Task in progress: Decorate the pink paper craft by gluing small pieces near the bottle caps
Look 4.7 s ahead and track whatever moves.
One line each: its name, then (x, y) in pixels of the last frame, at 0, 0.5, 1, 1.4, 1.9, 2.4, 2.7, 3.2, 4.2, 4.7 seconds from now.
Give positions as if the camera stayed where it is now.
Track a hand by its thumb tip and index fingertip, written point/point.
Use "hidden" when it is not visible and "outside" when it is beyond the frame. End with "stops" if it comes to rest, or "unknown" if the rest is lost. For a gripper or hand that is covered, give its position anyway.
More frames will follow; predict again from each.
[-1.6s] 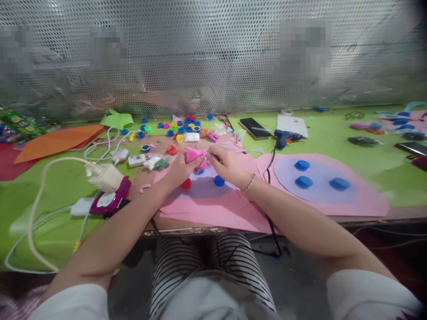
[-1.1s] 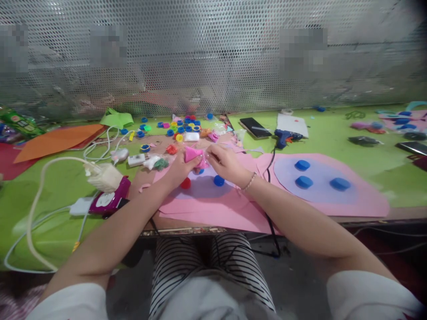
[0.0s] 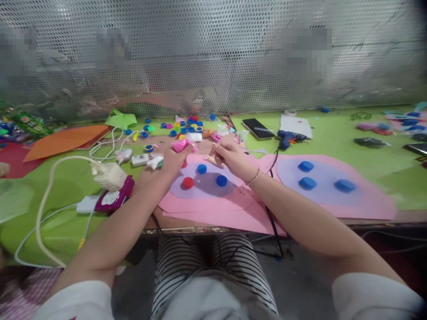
pink clay packet: (180, 145) (195, 156) (197, 158) (188, 150) (191, 155) (197, 153) (194, 153) hidden hidden hidden
cream clay figure: (211, 160) (211, 160) (211, 160) (211, 160) (211, 160) (208, 158) (207, 150) (193, 153) (198, 162) (199, 163)
left hand: (193, 145)/(186, 154) (207, 157)/(201, 165) (210, 160)/(203, 166) (195, 154)/(192, 153) (191, 160)/(195, 154) (195, 157)/(198, 148) (195, 154)/(197, 146) (203, 156)/(201, 154) stops
right hand: (212, 143)/(213, 155) (210, 148)/(215, 156) (209, 151)/(213, 160) (216, 139)/(220, 146) (211, 160)/(212, 162) (214, 166)/(216, 168) (212, 158)/(215, 161) (202, 163)/(203, 166) (214, 147)/(212, 146) (214, 146)/(215, 148)

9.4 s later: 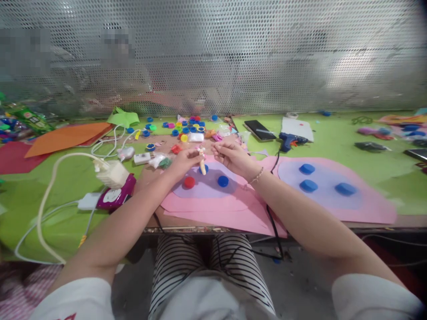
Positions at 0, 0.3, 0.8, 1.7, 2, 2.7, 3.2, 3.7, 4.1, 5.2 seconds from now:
cream clay figure: (202, 163) (202, 162) (202, 162) (202, 163) (202, 163) (202, 163) (203, 164) (203, 163) (205, 163) (214, 169)
left hand: (204, 157)/(204, 155) (204, 157)/(204, 156) (204, 157)/(204, 156) (205, 157)/(205, 156) (205, 157)/(205, 156) (205, 157)/(205, 156) (205, 158)/(205, 156) (205, 157)/(205, 156) (207, 158)/(207, 156) (218, 166)/(217, 160)
right hand: (215, 148)/(215, 147) (217, 146)/(217, 147) (216, 147)/(216, 144) (217, 149)/(219, 145) (217, 148)/(217, 143) (216, 149)/(215, 144) (215, 149)/(214, 143) (222, 140)/(216, 136) (226, 135)/(221, 120) (215, 150)/(203, 141)

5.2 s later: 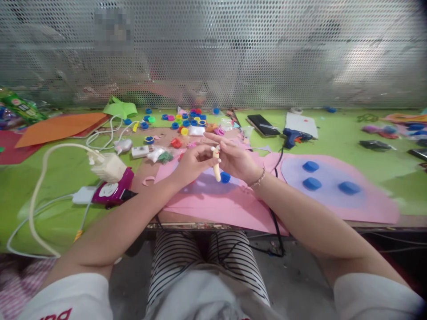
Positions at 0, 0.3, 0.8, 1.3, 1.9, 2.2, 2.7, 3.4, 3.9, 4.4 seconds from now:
cream clay figure: (216, 164) (216, 165) (216, 165) (215, 165) (216, 165) (216, 165) (216, 165) (217, 165) (212, 161) (212, 156)
left hand: (221, 161)/(220, 155) (221, 161)/(221, 155) (220, 161)/(219, 155) (219, 161)/(217, 157) (218, 160)/(216, 156) (218, 160)/(215, 156) (217, 160)/(215, 155) (218, 161)/(216, 155) (213, 156)/(214, 152) (211, 153)/(210, 148)
right hand: (217, 144)/(205, 135) (217, 145)/(206, 135) (216, 146)/(205, 139) (216, 147)/(203, 143) (215, 148)/(203, 141) (214, 149)/(203, 140) (214, 146)/(202, 140) (214, 146)/(203, 142) (212, 148)/(206, 144) (210, 154)/(203, 139)

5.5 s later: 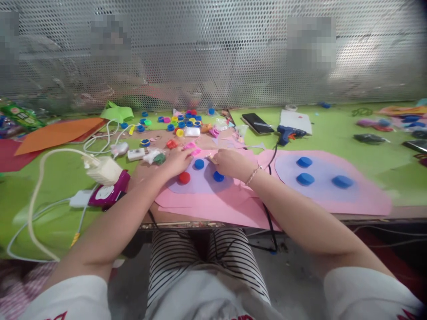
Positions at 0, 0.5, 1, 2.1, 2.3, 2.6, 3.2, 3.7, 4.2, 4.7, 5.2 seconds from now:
pink clay packet: (193, 148) (195, 148) (195, 148) (191, 146) (193, 150) (197, 154) (198, 159) (198, 160) (197, 159) (198, 159) (195, 156)
left hand: (192, 157)/(195, 151) (192, 155)/(197, 154) (194, 157)/(200, 155) (193, 150)/(193, 142) (191, 156)/(200, 146) (197, 159)/(203, 146) (202, 154)/(203, 154) (203, 152)/(207, 149) (202, 152)/(204, 153) (203, 154)/(206, 150) (199, 149)/(201, 149)
right hand: (217, 163)/(214, 164) (209, 154)/(205, 148) (203, 154)/(199, 145) (206, 148)/(196, 145) (205, 148)/(198, 151) (206, 147)/(207, 150) (204, 149)/(212, 157) (203, 149)/(210, 157) (205, 150)/(209, 156) (205, 152)/(212, 158) (209, 140)/(214, 149)

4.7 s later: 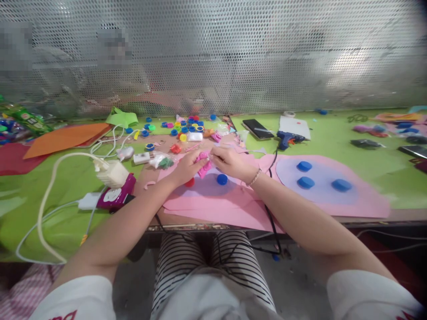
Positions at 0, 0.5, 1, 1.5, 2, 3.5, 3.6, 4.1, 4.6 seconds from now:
pink clay packet: (204, 164) (201, 160) (180, 143) (178, 143) (184, 149) hidden hidden (177, 146) (177, 146)
cream clay figure: (218, 165) (218, 165) (218, 165) (218, 165) (218, 165) (211, 164) (211, 165) (211, 163) (202, 148)
left hand: (208, 159)/(211, 154) (205, 154)/(206, 153) (182, 143)/(179, 144) (182, 146)/(178, 145) (183, 147)/(182, 139) (191, 150)/(195, 144) (191, 151)/(196, 146) (193, 152)/(197, 148) (205, 153)/(205, 149)
right hand: (211, 156)/(217, 163) (215, 145)/(219, 154) (218, 138)/(220, 143) (216, 143)/(220, 144) (215, 145)/(219, 145) (215, 164)/(211, 166) (216, 165)/(212, 167) (216, 165)/(211, 167) (208, 155)/(205, 156)

